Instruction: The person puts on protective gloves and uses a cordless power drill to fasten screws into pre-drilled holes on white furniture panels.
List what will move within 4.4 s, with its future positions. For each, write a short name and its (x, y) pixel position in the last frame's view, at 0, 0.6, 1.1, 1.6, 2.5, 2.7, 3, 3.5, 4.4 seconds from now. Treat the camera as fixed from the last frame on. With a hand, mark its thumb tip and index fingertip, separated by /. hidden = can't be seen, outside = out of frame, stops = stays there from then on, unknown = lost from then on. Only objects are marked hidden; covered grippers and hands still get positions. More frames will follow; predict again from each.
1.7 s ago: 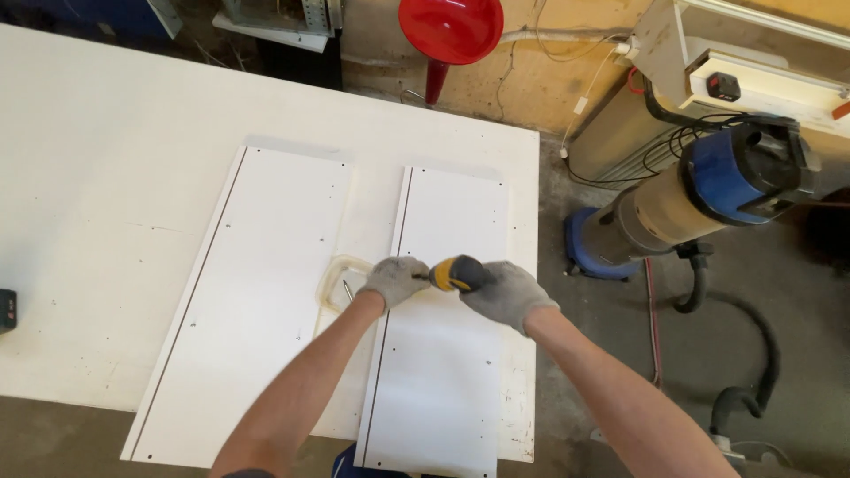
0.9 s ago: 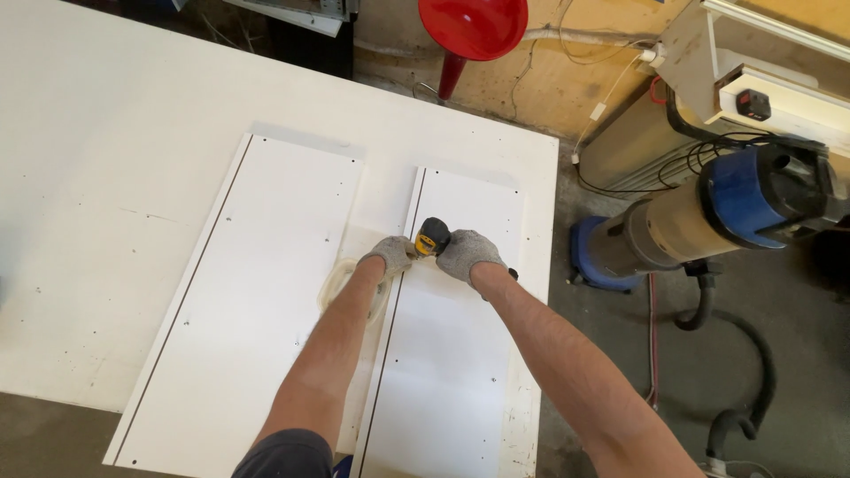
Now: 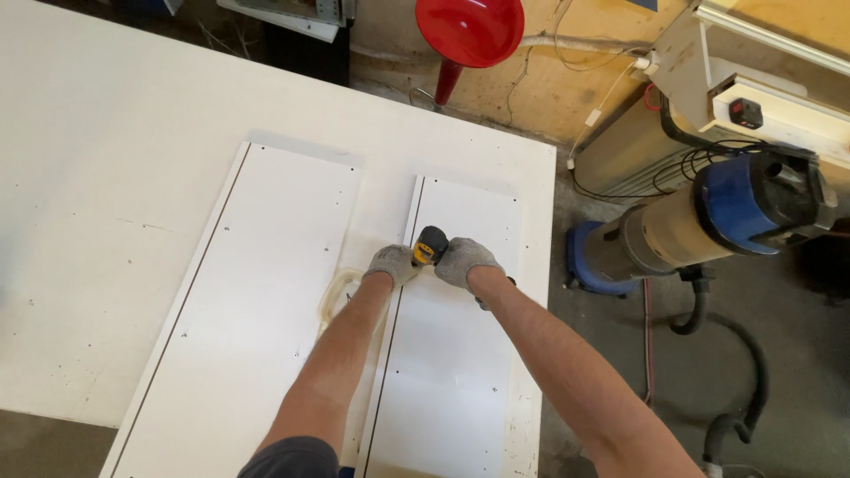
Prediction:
yellow and black cordless drill: (430, 246) (428, 245) (428, 244) (443, 246) (438, 249) (441, 245) (448, 268) (498, 428) (501, 433)
left hand: (419, 266)/(414, 263) (422, 267)/(412, 264) (423, 268)/(415, 264) (459, 222)/(457, 228) (451, 220)/(451, 230) (456, 222)/(455, 234) (449, 238)/(449, 239) (374, 292)/(371, 290) (379, 293)/(378, 301)
right hand: (435, 262)/(445, 270) (437, 260)/(446, 265) (434, 261)/(445, 264) (441, 268)/(450, 271) (432, 261)/(444, 267) (436, 266)/(447, 272) (439, 293)/(453, 292) (477, 440)/(497, 439) (479, 448)/(495, 443)

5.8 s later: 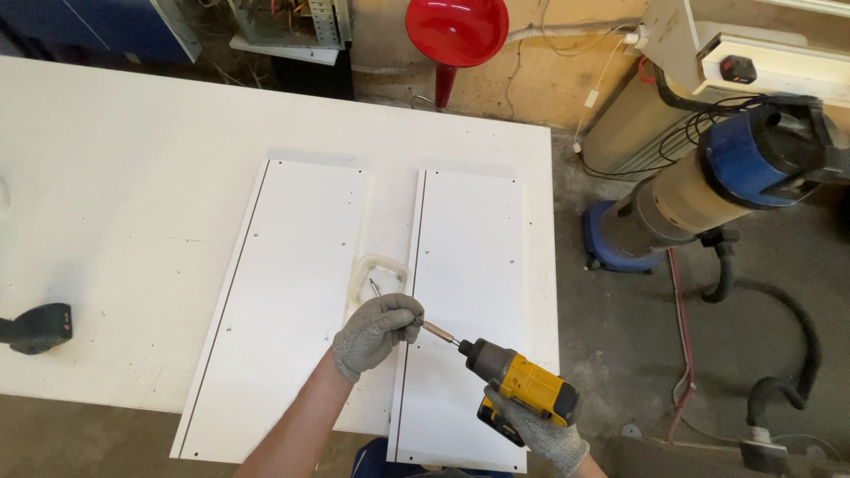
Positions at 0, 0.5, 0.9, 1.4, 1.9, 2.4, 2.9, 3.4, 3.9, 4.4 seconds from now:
yellow and black cordless drill: (526, 385) (533, 386) (492, 377) (432, 334) (431, 337) (432, 340) (432, 338) (433, 342) (430, 341) (441, 340)
long brass-coloured driver bit: (440, 332) (445, 347) (433, 357) hidden hidden hidden hidden hidden hidden hidden
small metal screw: (420, 320) (423, 339) (414, 349) (417, 340) (415, 338) (417, 340) (418, 340) hidden hidden hidden
left hand: (409, 314)/(417, 313) (415, 343)/(424, 337) (422, 358)/(428, 358) (426, 346)/(427, 336) (422, 342)/(424, 335) (426, 344)/(424, 337) (424, 341)/(418, 338) (426, 342)/(421, 342) (426, 345)/(421, 346) (439, 312)/(448, 311)
right hand: (508, 398)/(501, 386) (541, 387)/(510, 388) (501, 378)/(490, 372) (442, 352)/(452, 359) (440, 352)/(451, 359) (442, 357)/(452, 362) stops

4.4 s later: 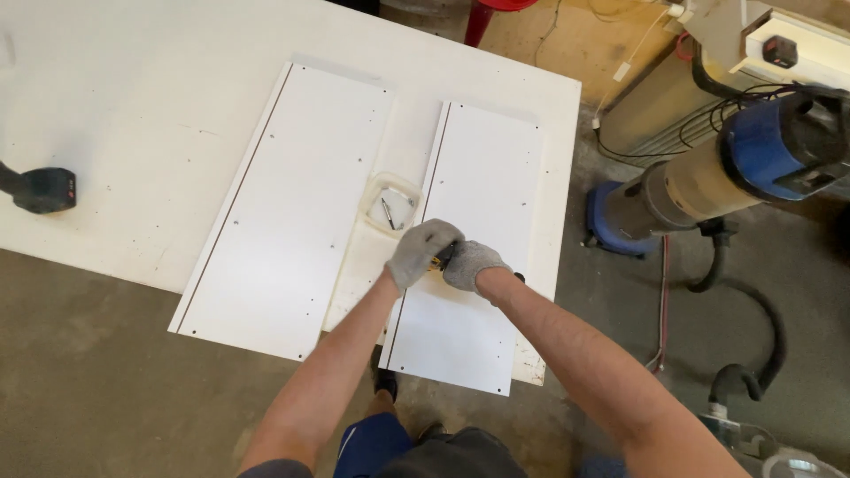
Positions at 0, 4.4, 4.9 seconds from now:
yellow and black cordless drill: (446, 254) outside outside
left hand: (449, 226)/(458, 228) outside unknown
right hand: (448, 272)/(454, 276) outside/(5, 215) (45, 164)/(58, 159)

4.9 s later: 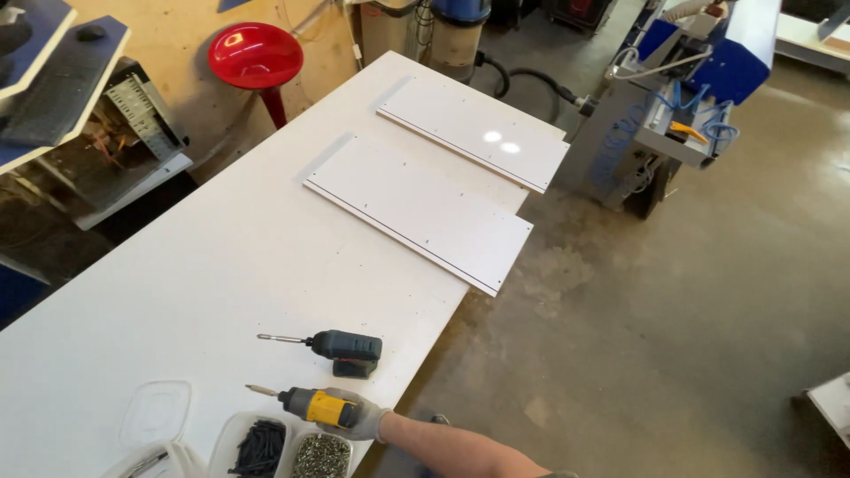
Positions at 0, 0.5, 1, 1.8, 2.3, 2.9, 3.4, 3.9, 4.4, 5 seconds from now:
yellow and black cordless drill: (323, 408) (334, 425) (323, 417) (327, 413) (326, 407) (314, 402) (303, 398) stops
long brass-coloured driver bit: (262, 389) (298, 392) (298, 392) (220, 404) hidden hidden outside stops
steel screwdriver bit: hidden hidden hidden (151, 472) (163, 464) (177, 454) (255, 391) (269, 390) (249, 393) (258, 390)
right hand: (329, 396)/(319, 396) (444, 429)/(432, 411) (478, 410)/(469, 404) (324, 430)/(309, 397) (322, 426)/(309, 390) (309, 420)/(298, 391) (301, 422)/(283, 385) (302, 421)/(284, 384) (302, 422)/(287, 385) (291, 422)/(285, 384)

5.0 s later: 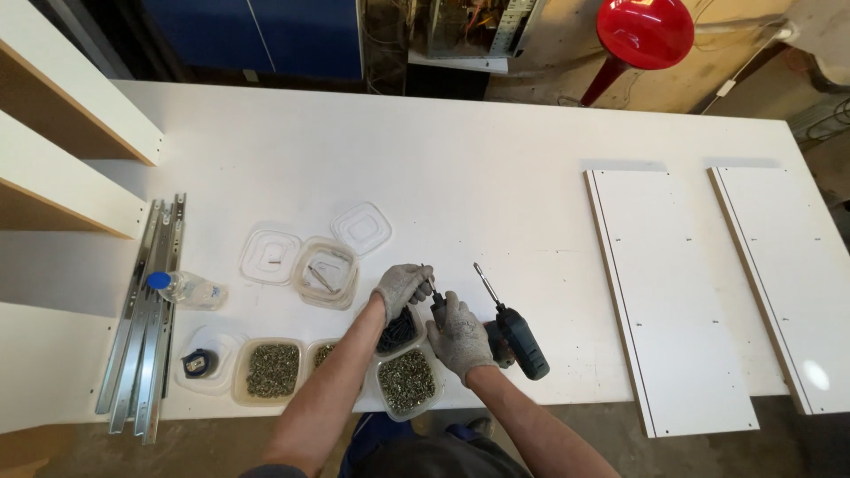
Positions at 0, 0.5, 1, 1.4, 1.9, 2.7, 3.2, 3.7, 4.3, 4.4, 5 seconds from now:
yellow and black cordless drill: (442, 316) (449, 326) (450, 336) (448, 333) (439, 328) stops
dark blue cordless drill: (519, 343) (519, 343) (459, 258) (392, 234) (398, 245) stops
white grooved furniture panel: (663, 292) (663, 292) (663, 292) (663, 292) (663, 292) (671, 299) (640, 291) (615, 286) stops
steel screwdriver bit: (430, 281) (428, 271) (416, 282) (420, 283) (414, 281) (412, 273) stops
left hand: (435, 270)/(433, 279) (456, 298)/(449, 304) (448, 312)/(441, 310) (443, 309)/(437, 310) (439, 325)/(427, 310) (656, 447)/(648, 448) (621, 411)/(620, 419) (646, 407)/(625, 411) (639, 409)/(627, 417) (639, 409)/(636, 423) (641, 410)/(637, 417)
right hand: (427, 325)/(446, 296) (448, 324)/(456, 302) (453, 265)/(465, 261) (390, 248)/(402, 236) (587, 433)/(607, 451) (783, 432)/(780, 420) (760, 424)/(755, 423) (717, 433)/(682, 419) outside outside outside

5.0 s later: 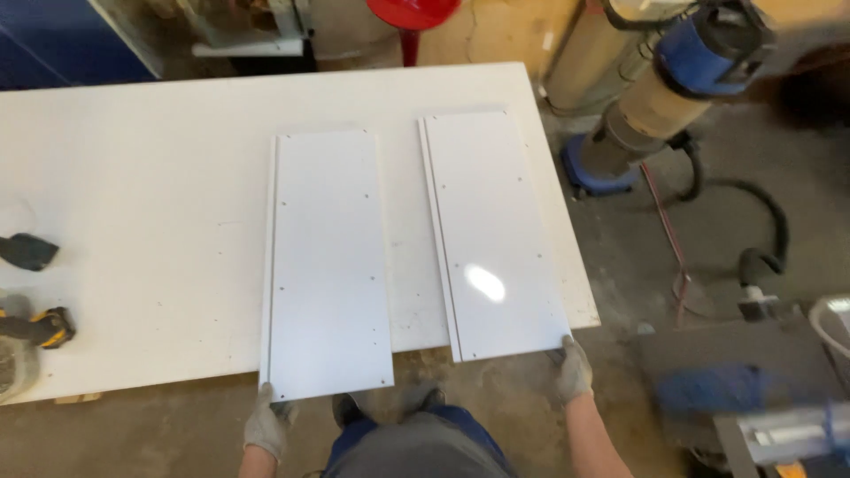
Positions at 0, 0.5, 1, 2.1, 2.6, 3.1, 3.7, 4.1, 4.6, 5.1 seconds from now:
white grooved furniture panel: (328, 256) (321, 257) (322, 249) (342, 278) (327, 255) (343, 119) (363, 170) (333, 170) (332, 274) (334, 284)
left hand: (262, 385)/(283, 393) (288, 387)/(301, 387) (270, 379)/(288, 383) (245, 378)/(273, 372) (254, 346)/(270, 383) (270, 282)/(261, 265) (283, 275)/(277, 258) (257, 283)/(234, 283) (269, 325)/(257, 340) (274, 325)/(266, 341)
right hand: (571, 338)/(561, 336) (495, 383)/(487, 373) (398, 347)/(402, 345) (399, 377)/(401, 365) (389, 333)/(402, 362) (371, 279)/(383, 264) (377, 273)/(377, 265) (361, 293)/(385, 284) (368, 328)/(376, 331) (375, 339)/(381, 343)

